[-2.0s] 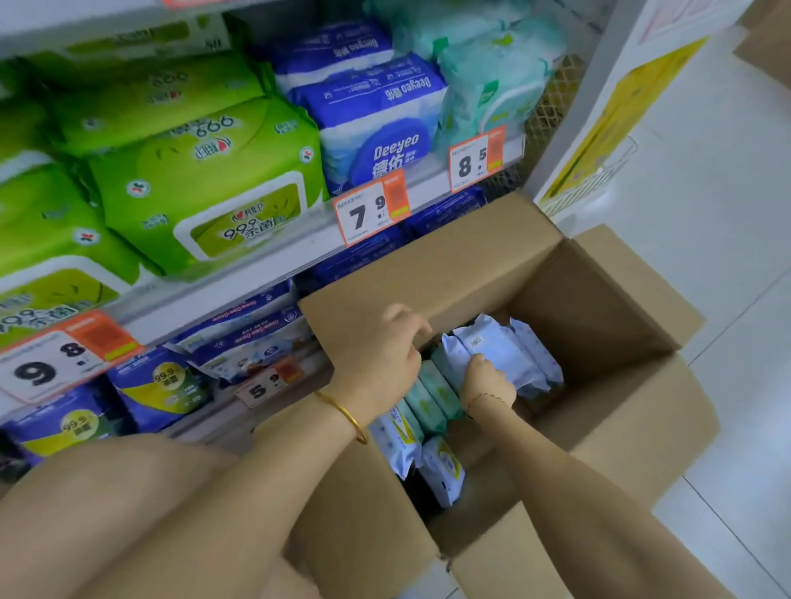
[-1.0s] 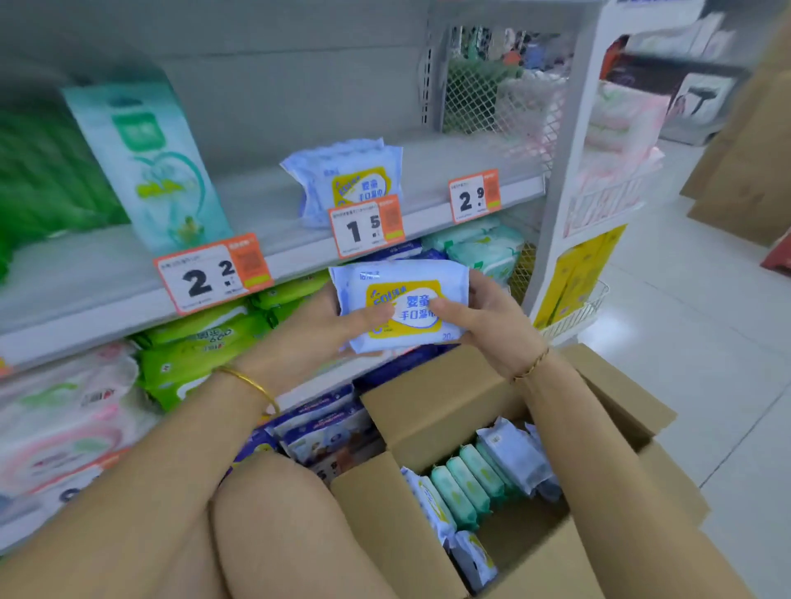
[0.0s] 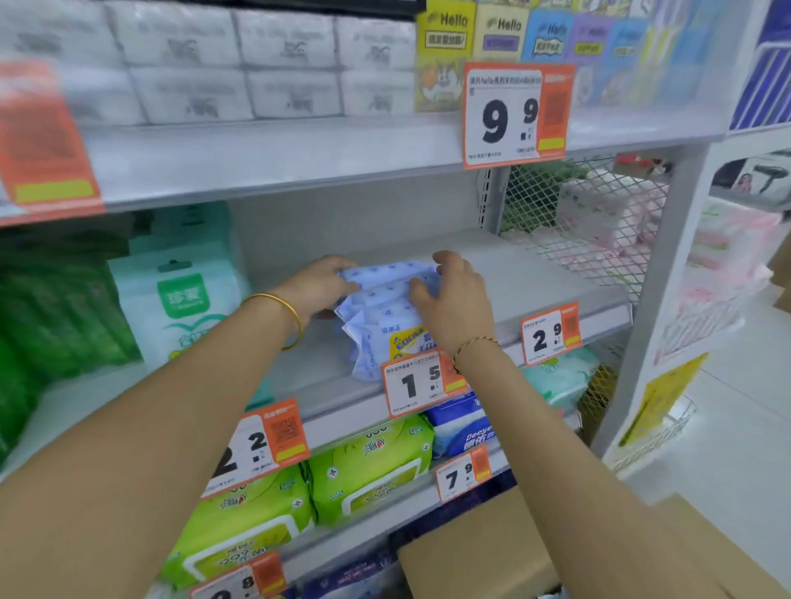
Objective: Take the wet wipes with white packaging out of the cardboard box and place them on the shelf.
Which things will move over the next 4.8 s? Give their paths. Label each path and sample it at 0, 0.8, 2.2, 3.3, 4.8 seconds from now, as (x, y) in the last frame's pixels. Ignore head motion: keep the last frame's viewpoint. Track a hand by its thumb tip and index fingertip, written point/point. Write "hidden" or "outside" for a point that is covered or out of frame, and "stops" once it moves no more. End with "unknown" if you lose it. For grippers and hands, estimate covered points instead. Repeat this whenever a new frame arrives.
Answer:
pale blue-white wipes pack with yellow label: outside outside (526, 598) (371, 239) hidden
left hand: (356, 291)/(367, 284) outside/(531, 567) outside/(497, 568) (360, 243)/(341, 233) outside
right hand: (418, 279)/(436, 257) (586, 594)/(587, 560) (556, 577)/outside (403, 281)/(408, 266) outside

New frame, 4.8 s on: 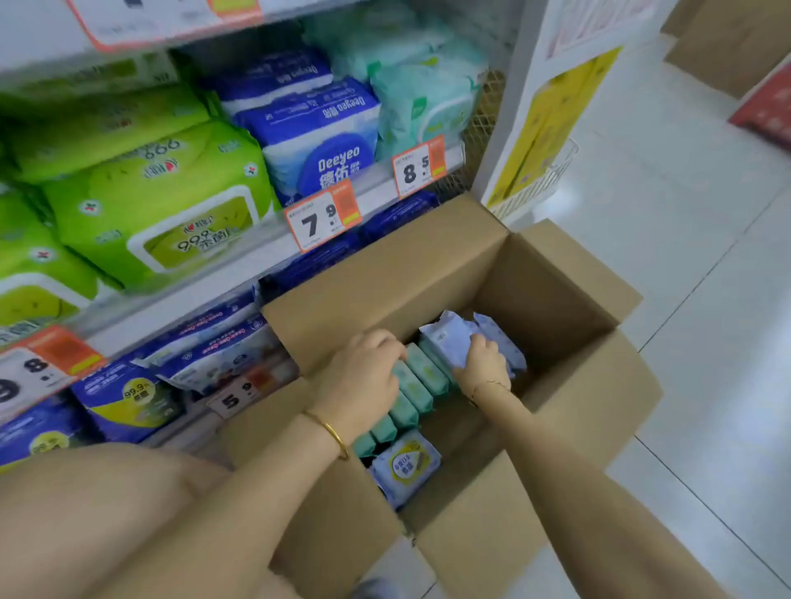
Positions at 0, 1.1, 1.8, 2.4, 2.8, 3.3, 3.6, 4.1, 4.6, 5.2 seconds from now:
pale blue-white wipes pack with yellow label: (450, 341) (405, 330) outside outside outside outside outside stops
left hand: (385, 363)/(406, 348) (365, 321)/(350, 244) unknown
right hand: (457, 366)/(474, 341) (448, 305)/(392, 316) outside outside outside outside outside (467, 295)/(467, 262) (465, 365)/(479, 345) (422, 432)/(442, 428)

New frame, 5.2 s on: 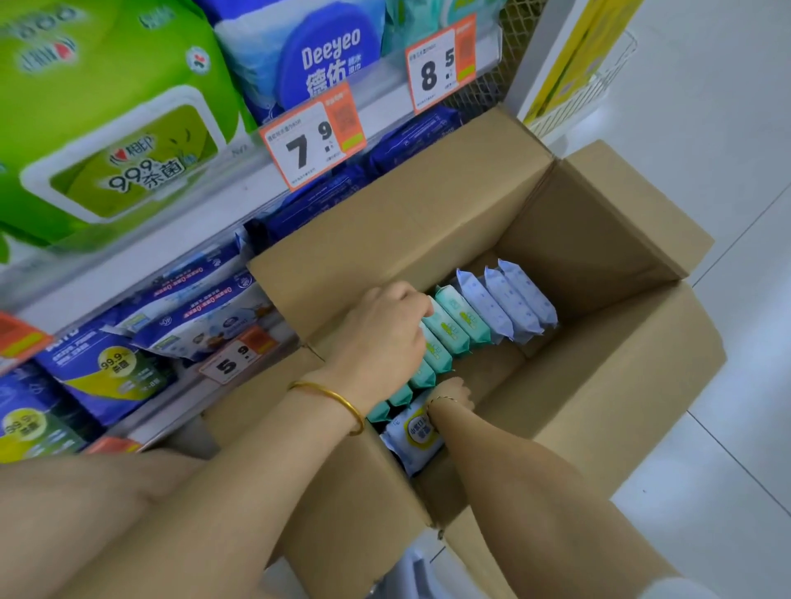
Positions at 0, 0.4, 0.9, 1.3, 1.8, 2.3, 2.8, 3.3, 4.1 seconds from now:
pale blue-white wipes pack with yellow label: (414, 433) (410, 434) (437, 423) (463, 427) hidden hidden hidden hidden hidden
left hand: (414, 317)/(430, 302) (405, 318)/(419, 302) (409, 338)/(424, 317) (457, 304)/(454, 237) unknown
right hand: (439, 392)/(460, 386) (425, 404)/(446, 398) (439, 402)/(450, 378) (442, 269)/(461, 247) unknown

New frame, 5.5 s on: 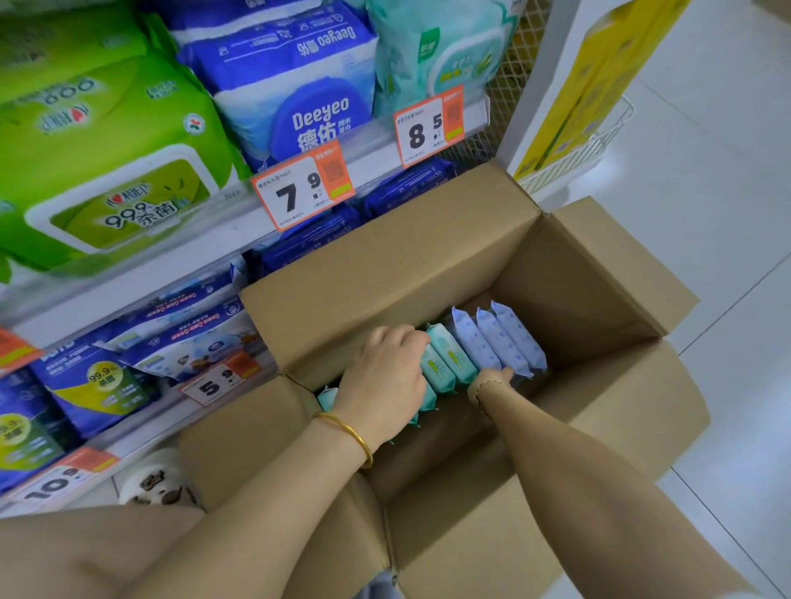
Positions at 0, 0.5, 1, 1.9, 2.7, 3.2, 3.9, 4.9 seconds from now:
pale blue-white wipes pack with yellow label: (475, 342) (473, 341) (412, 356) outside outside outside hidden hidden
left hand: (421, 354)/(428, 329) (419, 363)/(428, 336) (440, 413)/(427, 327) unknown
right hand: (471, 382)/(486, 369) (488, 372)/(494, 356) (449, 367)/(418, 353) unknown

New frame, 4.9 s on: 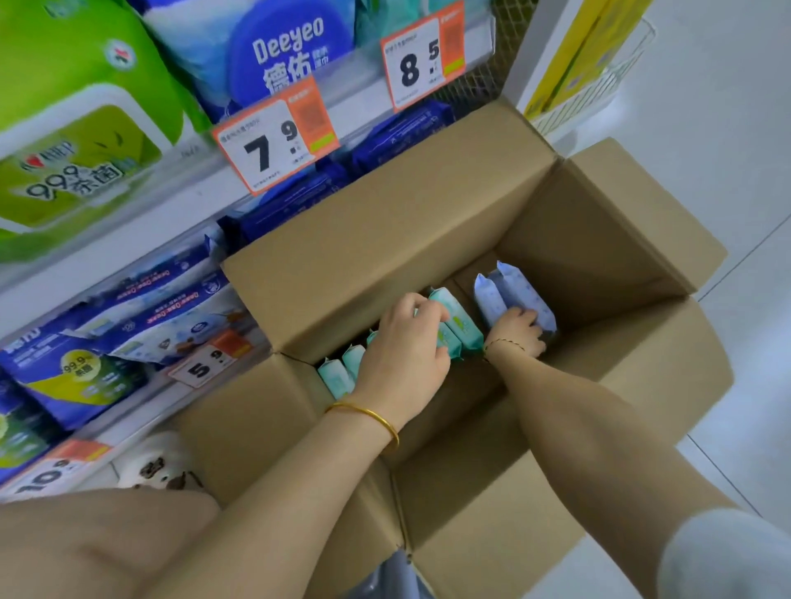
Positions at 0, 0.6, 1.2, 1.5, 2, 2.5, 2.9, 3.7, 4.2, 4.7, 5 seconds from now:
pale blue-white wipes pack with yellow label: (492, 303) (460, 329) (258, 260) (7, 30) hidden hidden hidden hidden hidden hidden hidden
pale blue-white wipes pack with yellow label: (526, 296) (526, 296) (526, 296) (526, 296) (526, 296) (526, 296) (526, 296) (511, 285) (502, 314) (377, 289) hidden
left hand: (439, 336)/(444, 308) (468, 393)/(456, 293) (164, 324)/(125, 242) unknown
right hand: (492, 341)/(519, 315) (466, 317)/(474, 328) (350, 200)/(369, 180) (81, 14)/outside unknown

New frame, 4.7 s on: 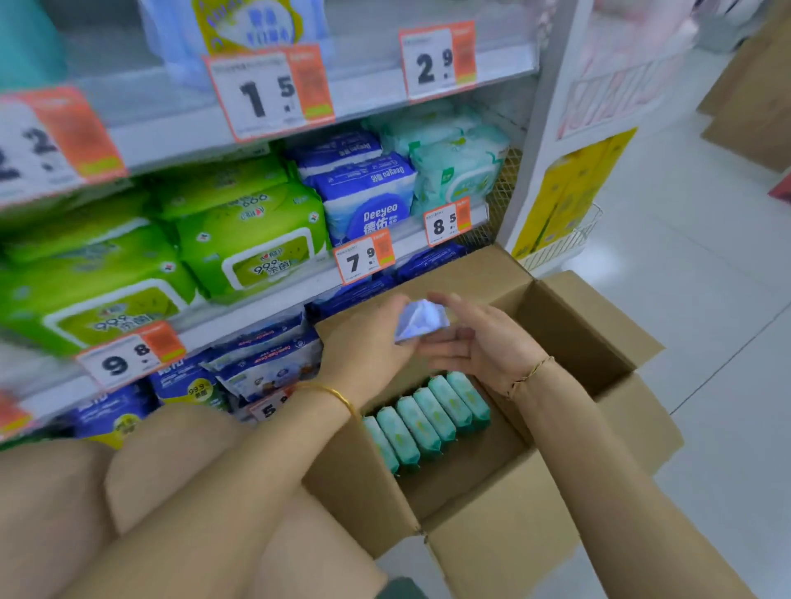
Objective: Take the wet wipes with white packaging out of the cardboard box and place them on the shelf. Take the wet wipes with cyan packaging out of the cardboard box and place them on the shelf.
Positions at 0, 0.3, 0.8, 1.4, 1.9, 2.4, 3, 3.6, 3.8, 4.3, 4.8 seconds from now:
pale blue-white wipes pack with yellow label: (420, 320) (336, 179) outside (248, 3) (253, 18) stops
cyan wipes pack: (468, 398) (468, 398) (468, 398) (468, 398) (468, 398) (468, 398) (468, 398) (466, 391) (475, 393) (460, 349) (407, 239)
left hand: (413, 335)/(410, 309) (319, 181)/(315, 147) outside (212, 28)/outside (196, 22)/outside (321, 211)/(304, 166) (416, 371)/(418, 356) (424, 368)/(427, 357) (428, 373)/(431, 360) (463, 384)/(465, 323) (401, 244)/(400, 218)
right hand: (445, 297)/(426, 300) (369, 203)/(376, 184) outside (276, 18)/outside (290, 25)/outside (407, 186)/(419, 141) (471, 403)/(473, 387) (477, 409)/(479, 403) (485, 402)/(489, 400) (465, 337)/(461, 347) (446, 239)/(447, 224)

